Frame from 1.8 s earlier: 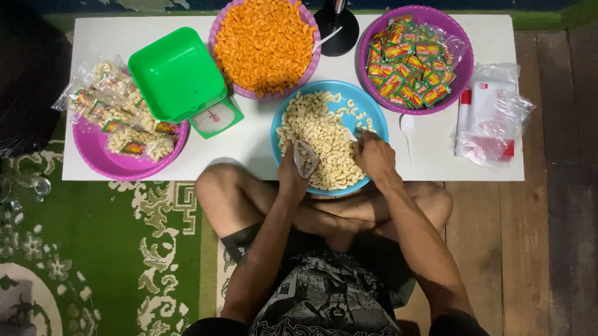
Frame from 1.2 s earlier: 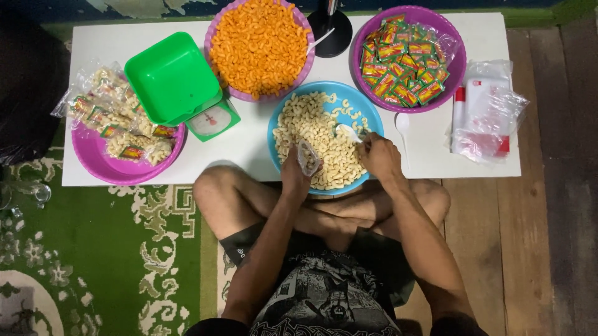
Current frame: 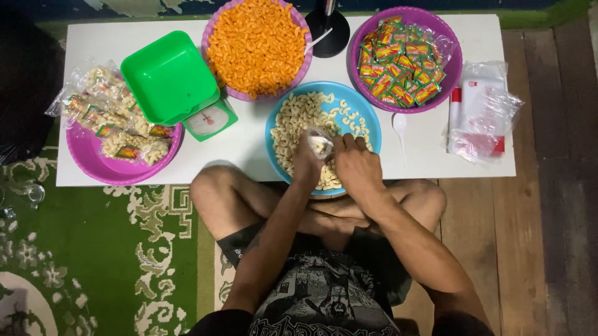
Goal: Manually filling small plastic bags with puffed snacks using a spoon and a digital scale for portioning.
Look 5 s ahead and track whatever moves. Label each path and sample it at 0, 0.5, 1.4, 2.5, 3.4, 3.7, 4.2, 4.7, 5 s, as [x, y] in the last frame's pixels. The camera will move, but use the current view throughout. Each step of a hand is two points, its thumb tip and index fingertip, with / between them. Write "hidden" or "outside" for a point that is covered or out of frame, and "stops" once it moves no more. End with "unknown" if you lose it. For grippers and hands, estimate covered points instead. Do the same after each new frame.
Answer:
white plastic spoon: [328, 143] [328, 148] [377, 126] [358, 142] [345, 146] [342, 151] [338, 157] [331, 166] [340, 158]
small clear plastic bag: [319, 145] [320, 148] [313, 158] [311, 153] [330, 145] [334, 151] [333, 158] [324, 164] [326, 162]
left hand: [309, 123]/[309, 129] [303, 120]/[310, 135] [310, 160]/[300, 137] [290, 138]/[308, 137] [322, 121]/[319, 131] [332, 118]/[321, 135] [340, 130]/[332, 144] [338, 132]/[333, 149] [323, 134]/[330, 150]
right hand: [339, 150]/[339, 143] [340, 152]/[338, 153] [388, 136]/[388, 136] [368, 150]/[368, 153] [362, 154]/[355, 146] [357, 159]/[349, 157] [353, 160]/[349, 162] [348, 170]/[346, 174] [357, 162]/[354, 165]

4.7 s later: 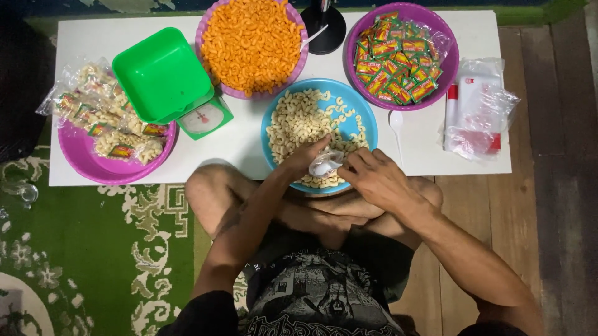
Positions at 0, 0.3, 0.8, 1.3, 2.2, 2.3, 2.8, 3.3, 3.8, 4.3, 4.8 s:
white plastic spoon: [333, 165] [341, 157] [363, 104] [348, 131] [352, 126] [354, 128] [352, 127] [358, 131] [358, 134] [358, 131] [345, 142]
small clear plastic bag: [325, 163] [327, 161] [313, 155] [308, 159] [308, 152] [306, 152] [307, 150] [308, 144] [308, 145] [310, 144] [316, 141]
left hand: [340, 132]/[335, 148] [324, 133]/[331, 149] [297, 147]/[308, 142] [292, 143]/[290, 144] [292, 141]/[300, 138] [290, 143]/[300, 139] [289, 142]/[299, 139] [290, 133]/[301, 133] [290, 136]/[300, 135] [292, 134]/[300, 136] [302, 127]/[301, 135]
right hand: [350, 169]/[347, 173] [359, 161]/[355, 164] [374, 118]/[374, 112] [364, 139]/[363, 140] [359, 138]/[365, 131] [357, 139]/[362, 131] [360, 134]/[362, 135] [369, 139]/[370, 140] [369, 143]/[370, 142] [370, 141]/[372, 140] [357, 150]/[360, 147]

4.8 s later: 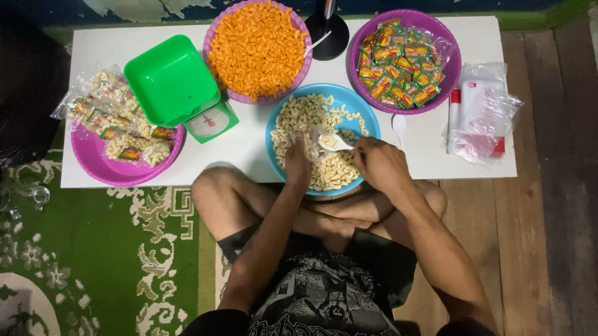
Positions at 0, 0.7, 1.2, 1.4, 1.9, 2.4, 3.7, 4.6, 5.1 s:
white plastic spoon: [344, 146] [333, 146] [330, 154] [331, 161] [331, 162] [341, 143] hidden [342, 145] [348, 102]
small clear plastic bag: [316, 145] [324, 150] [323, 156] [322, 161] [321, 166] [307, 173] [296, 188] [310, 192] [307, 181]
left hand: [301, 131]/[301, 139] [321, 157]/[312, 131] [317, 126]/[316, 153] [322, 129]/[317, 138] [328, 135]/[329, 160] [314, 186]/[292, 152] [276, 172]/[294, 171] [292, 175]/[309, 175] [294, 164]/[296, 164]
right hand: [356, 153]/[359, 150] [347, 152]/[343, 152] [348, 156]/[344, 160] [348, 165]/[346, 168] [344, 164]/[347, 167] [352, 150]/[355, 145] [319, 99]/[316, 96] [356, 142]/[357, 144] [359, 107]/[362, 107]

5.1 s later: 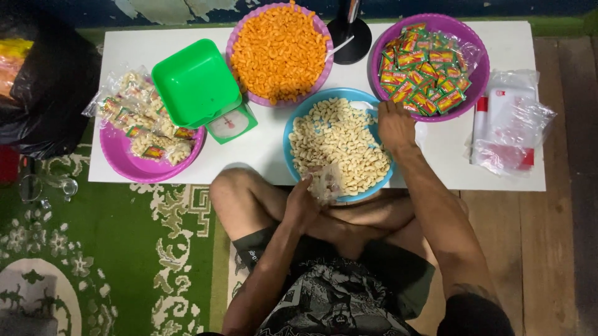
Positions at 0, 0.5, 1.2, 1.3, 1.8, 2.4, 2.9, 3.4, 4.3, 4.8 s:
white plastic spoon: [370, 106] [358, 122] [382, 124] [384, 130] [360, 142] [366, 152] [400, 123] [378, 132] [391, 128] [379, 143]
small clear plastic bag: [325, 184] [323, 179] [332, 145] [338, 141] [349, 148] [343, 155] [339, 164] [326, 173] [340, 145] [355, 143]
left hand: [314, 166]/[314, 166] [309, 169]/[314, 167] [314, 133]/[326, 130] [316, 134]/[331, 128] [332, 138]/[348, 131] [343, 138]/[343, 139] [325, 144]/[336, 149] [309, 154]/[327, 160] [324, 134]/[337, 127] [339, 124]/[353, 108]
right hand: [382, 112]/[384, 112] [365, 127]/[367, 125] [395, 131]/[396, 129] [397, 135]/[398, 134] [372, 140]/[371, 139] [382, 155]/[382, 156] [418, 133]/[415, 124] [386, 136]/[389, 138] [403, 138]/[404, 140] [395, 149]/[396, 148]

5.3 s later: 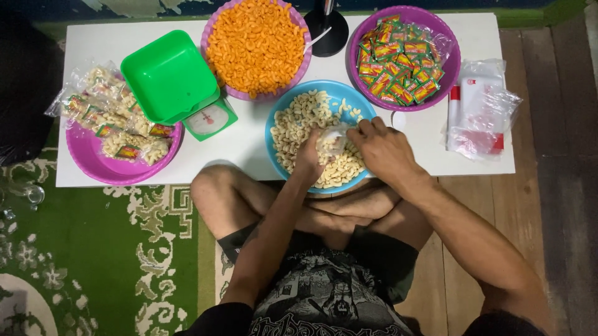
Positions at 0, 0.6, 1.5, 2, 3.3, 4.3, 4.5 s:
white plastic spoon: [340, 133] [338, 145] [330, 161] [320, 159] [332, 167] [359, 140] [364, 126]
small clear plastic bag: [330, 144] [324, 151] [326, 157] [325, 144] [332, 148] [314, 149] [298, 153]
left hand: [323, 122]/[322, 132] [319, 126]/[328, 135] [337, 117]/[331, 131] [310, 122]/[311, 131] [321, 159]/[320, 157] [294, 135]/[310, 132] [279, 138]/[296, 138]
right hand: [358, 136]/[356, 135] [357, 144]/[353, 148] [345, 156]/[346, 161] [327, 166]/[334, 163] [346, 157]/[346, 155] [348, 139]/[350, 130] [368, 136]/[373, 140]

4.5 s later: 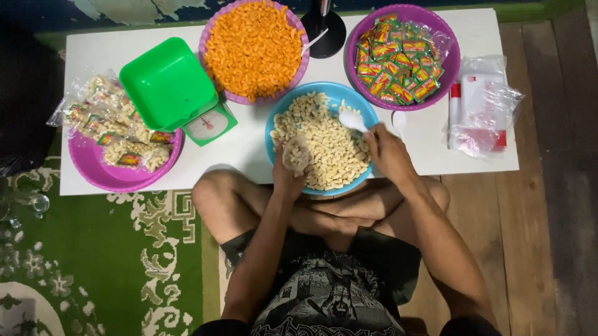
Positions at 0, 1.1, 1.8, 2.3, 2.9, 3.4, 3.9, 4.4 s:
white plastic spoon: [361, 127] [357, 129] [358, 132] [359, 136] [356, 138] [339, 136] [334, 146] [332, 161]
small clear plastic bag: [296, 155] [291, 164] [297, 165] [310, 153] [324, 138] [321, 147] [317, 150] [320, 155]
left hand: [277, 141]/[295, 140] [272, 144]/[291, 148] [274, 152]/[292, 155] [291, 146]/[303, 141] [301, 131]/[309, 121] [299, 129]/[302, 134] [304, 126]/[313, 135] [309, 131]/[318, 138]
right hand: [365, 137]/[371, 140] [369, 135]/[369, 133] [368, 139]/[372, 140] [369, 140]/[371, 142] [367, 143]/[372, 144] [356, 139]/[354, 138] [347, 144]/[351, 148] [343, 158]/[348, 159]

